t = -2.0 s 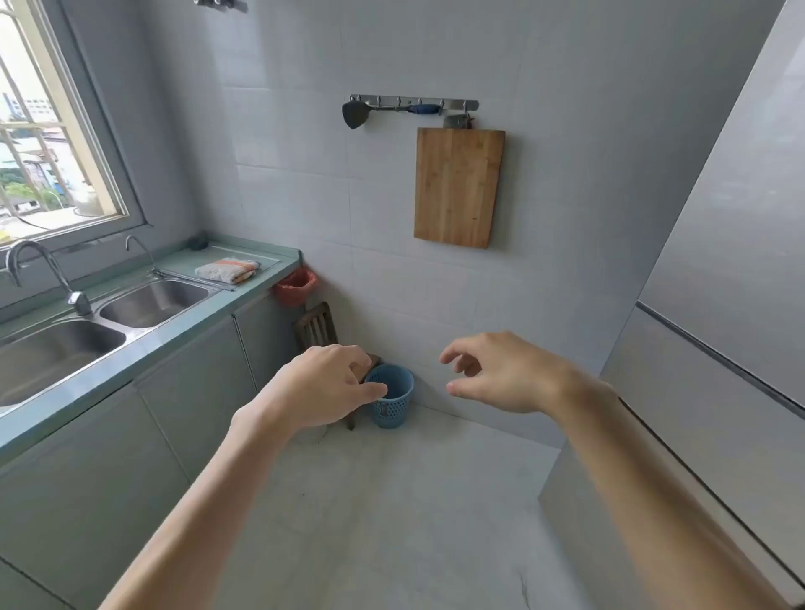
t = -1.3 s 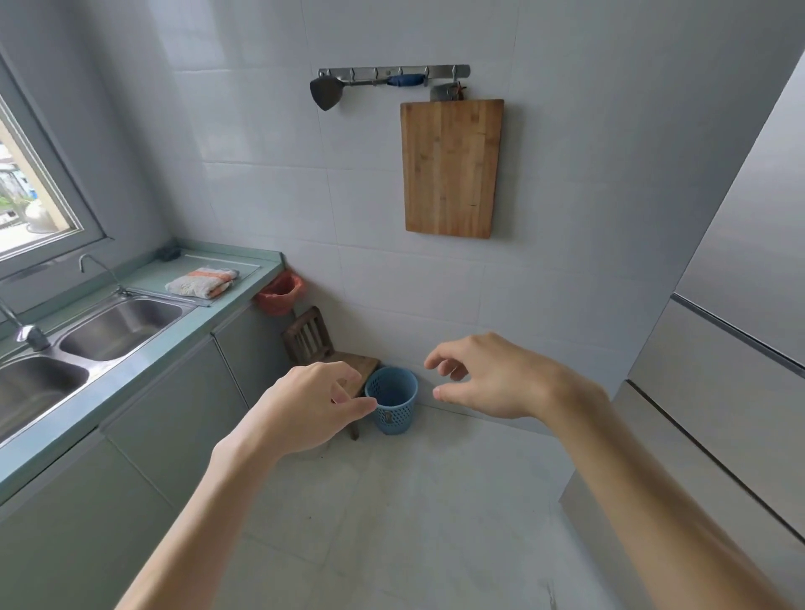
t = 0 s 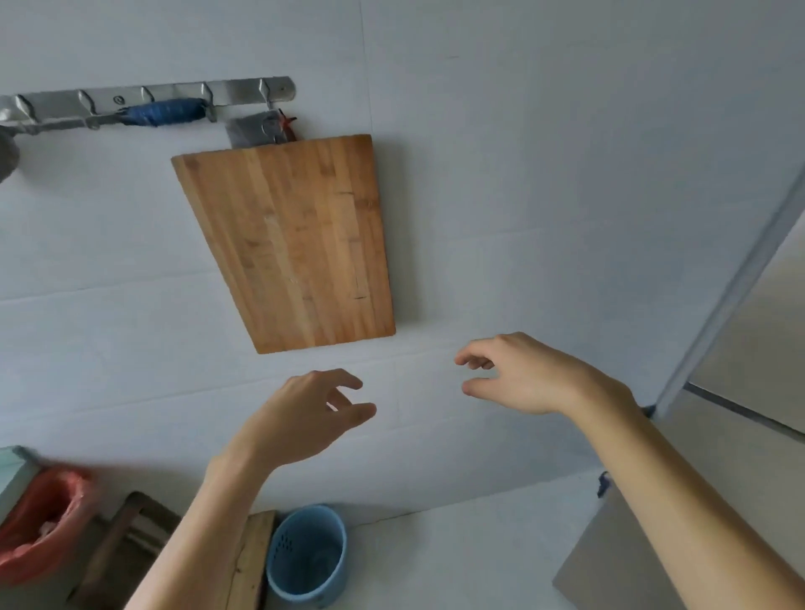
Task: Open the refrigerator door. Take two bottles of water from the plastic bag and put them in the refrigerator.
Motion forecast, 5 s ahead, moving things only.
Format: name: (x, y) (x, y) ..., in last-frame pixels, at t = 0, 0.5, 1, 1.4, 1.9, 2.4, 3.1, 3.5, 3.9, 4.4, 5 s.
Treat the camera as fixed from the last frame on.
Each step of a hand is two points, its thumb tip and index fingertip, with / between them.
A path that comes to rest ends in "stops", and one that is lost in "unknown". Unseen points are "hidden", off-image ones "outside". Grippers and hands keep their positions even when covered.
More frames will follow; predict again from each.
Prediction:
upper refrigerator door: (761, 340) (761, 340) (761, 340) outside outside hidden hidden hidden hidden hidden hidden
left hand: (377, 404)/(367, 384) (556, 341)/(551, 333) (742, 286)/(742, 269) (798, 270)/(784, 257) outside outside unknown
right hand: (462, 382)/(454, 359) (628, 341)/(626, 325) (795, 223)/(771, 205) outside outside unknown

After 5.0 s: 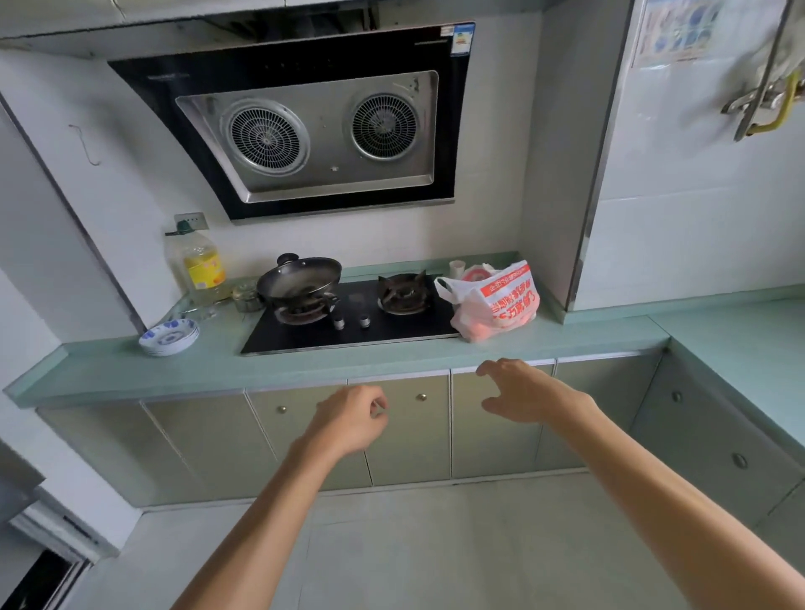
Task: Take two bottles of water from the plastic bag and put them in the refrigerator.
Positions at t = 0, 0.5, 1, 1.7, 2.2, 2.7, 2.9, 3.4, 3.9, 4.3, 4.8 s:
white and red plastic bag: (491, 302) (491, 302) (491, 302) (484, 295) (486, 303) (493, 312) (490, 307) (485, 306) (485, 304) (484, 297) (475, 287)
white-capped water bottle: hidden hidden hidden hidden (469, 249) (469, 249) (469, 249) (469, 249) (466, 248) (466, 248) (451, 223)
left hand: (381, 410)/(388, 406) (465, 334)/(467, 330) (446, 277)/(448, 275) (451, 269)/(449, 269) (468, 272)/(470, 274) (467, 298)/(465, 304) (459, 301)/(452, 308) (461, 315)/(460, 320) (479, 299)/(465, 298) (482, 300)/(465, 302) (473, 263)/(468, 249)
right hand: (486, 398)/(478, 365) (542, 340)/(534, 319) (501, 288)/(498, 276) (485, 265)/(483, 259) (494, 269)/(495, 264) (519, 301)/(530, 294) (520, 291)/(518, 282) (506, 289)/(506, 284) (508, 303)/(507, 289) (497, 305)/(493, 288) (485, 276)/(503, 267)

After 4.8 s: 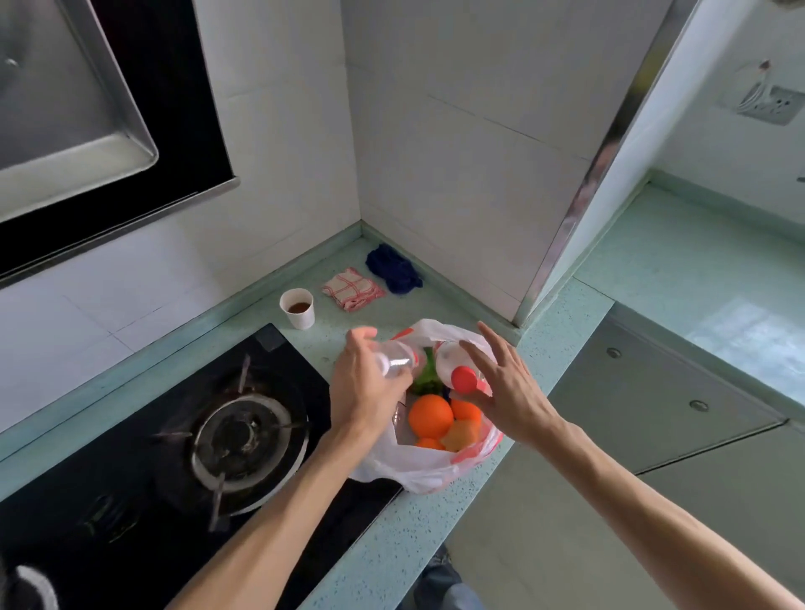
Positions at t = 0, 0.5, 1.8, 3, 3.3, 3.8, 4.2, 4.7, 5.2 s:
white-capped water bottle: (384, 371) (413, 406) hidden hidden hidden hidden hidden hidden hidden
red-capped water bottle: (458, 371) (475, 395) hidden hidden hidden hidden hidden hidden hidden
left hand: (410, 369)/(372, 335) (435, 371)/(416, 354) unknown
right hand: (451, 391)/(461, 342) (480, 387)/(484, 373) unknown

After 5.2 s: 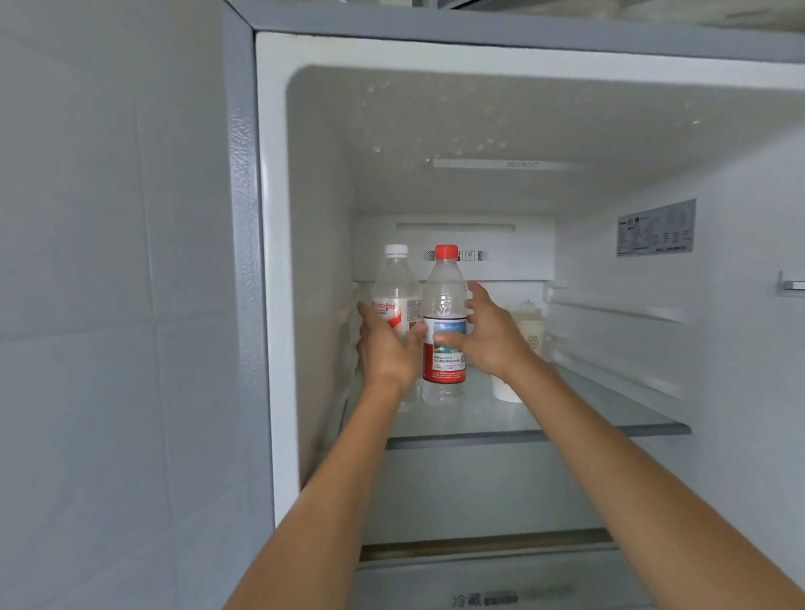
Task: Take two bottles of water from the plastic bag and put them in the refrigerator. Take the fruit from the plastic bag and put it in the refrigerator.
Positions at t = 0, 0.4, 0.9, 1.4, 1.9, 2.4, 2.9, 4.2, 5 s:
left hand: (426, 324)/(371, 309) (436, 382)/(413, 350) (511, 601)/(494, 548) outside outside unknown
right hand: (439, 338)/(460, 293) (495, 395)/(505, 352) (668, 581)/(643, 511) outside unknown

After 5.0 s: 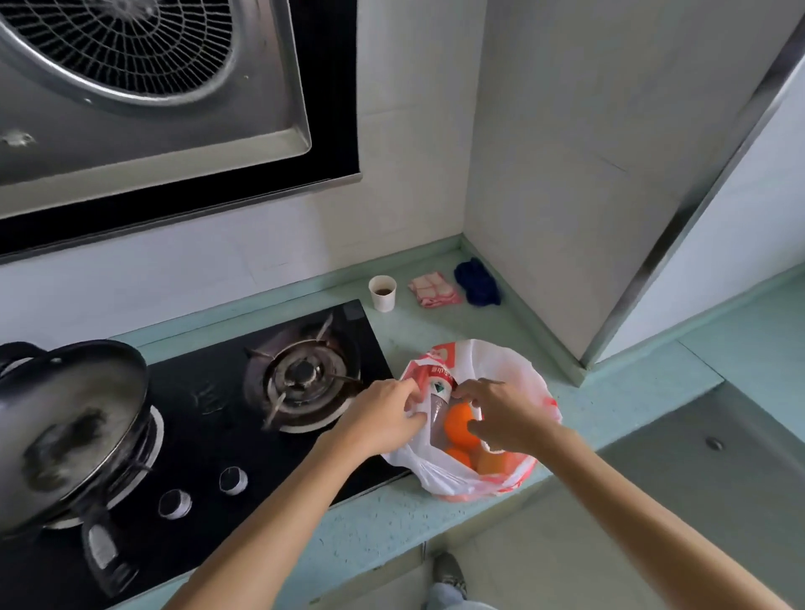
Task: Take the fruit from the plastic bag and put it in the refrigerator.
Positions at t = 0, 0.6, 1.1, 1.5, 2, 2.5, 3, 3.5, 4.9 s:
orange: (459, 457) (459, 457) (459, 457) (459, 457) (462, 463) (453, 414) (529, 443) outside hidden
yellow-brown pear: (492, 460) (492, 460) (492, 460) (492, 460) (494, 458) (499, 441) (614, 532) outside hidden
left hand: (423, 412)/(421, 397) (418, 428)/(411, 433) (452, 435)/(440, 451) (463, 454)/(446, 433) (461, 483)/(448, 431) (470, 440)/(442, 391) (530, 487)/(534, 408) outside unknown
right hand: (477, 423)/(455, 395) (494, 414)/(494, 412) (477, 438)/(451, 428) (514, 462)/(505, 435) (479, 477)/(498, 447) (496, 438)/(497, 413) (569, 542)/(638, 493) unknown

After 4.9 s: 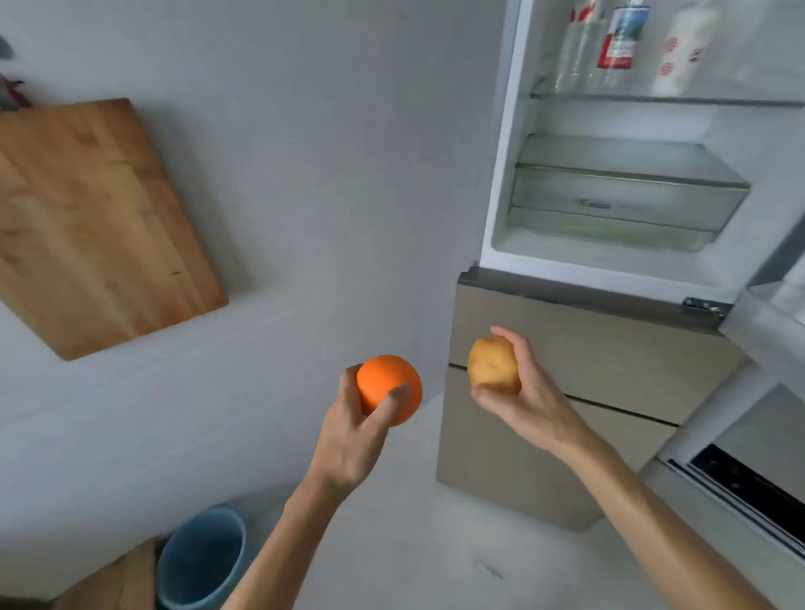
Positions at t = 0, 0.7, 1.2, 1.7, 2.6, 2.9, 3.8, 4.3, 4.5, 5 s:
orange: (389, 389) (563, 220) (569, 199) (567, 224) (565, 154) (553, 196) (541, 211) (529, 203) stops
yellow-brown pear: (494, 367) (621, 245) (627, 218) (627, 245) (609, 176) (578, 215) (571, 202) (562, 196) stops
clear refrigerator drawer: (616, 208) (616, 208) (613, 199) (616, 223) (605, 254) stops
left hand: (399, 387)/(380, 370) (554, 199)/(563, 217) (566, 178)/(571, 200) (564, 199)/(564, 217) (582, 156)/(565, 140) (558, 210)/(560, 183) (538, 209)/(535, 197) (531, 185)/(533, 184) (548, 191)/(546, 198) (662, 297)/(656, 300)
right hand: (474, 389)/(491, 328) (617, 238)/(616, 233) (629, 205)/(626, 210) (626, 232)/(629, 233) (596, 171)/(615, 158) (582, 225)/(579, 205) (591, 208)/(583, 201) (612, 192)/(609, 186) (625, 210)/(625, 200) (776, 334)/(787, 318)

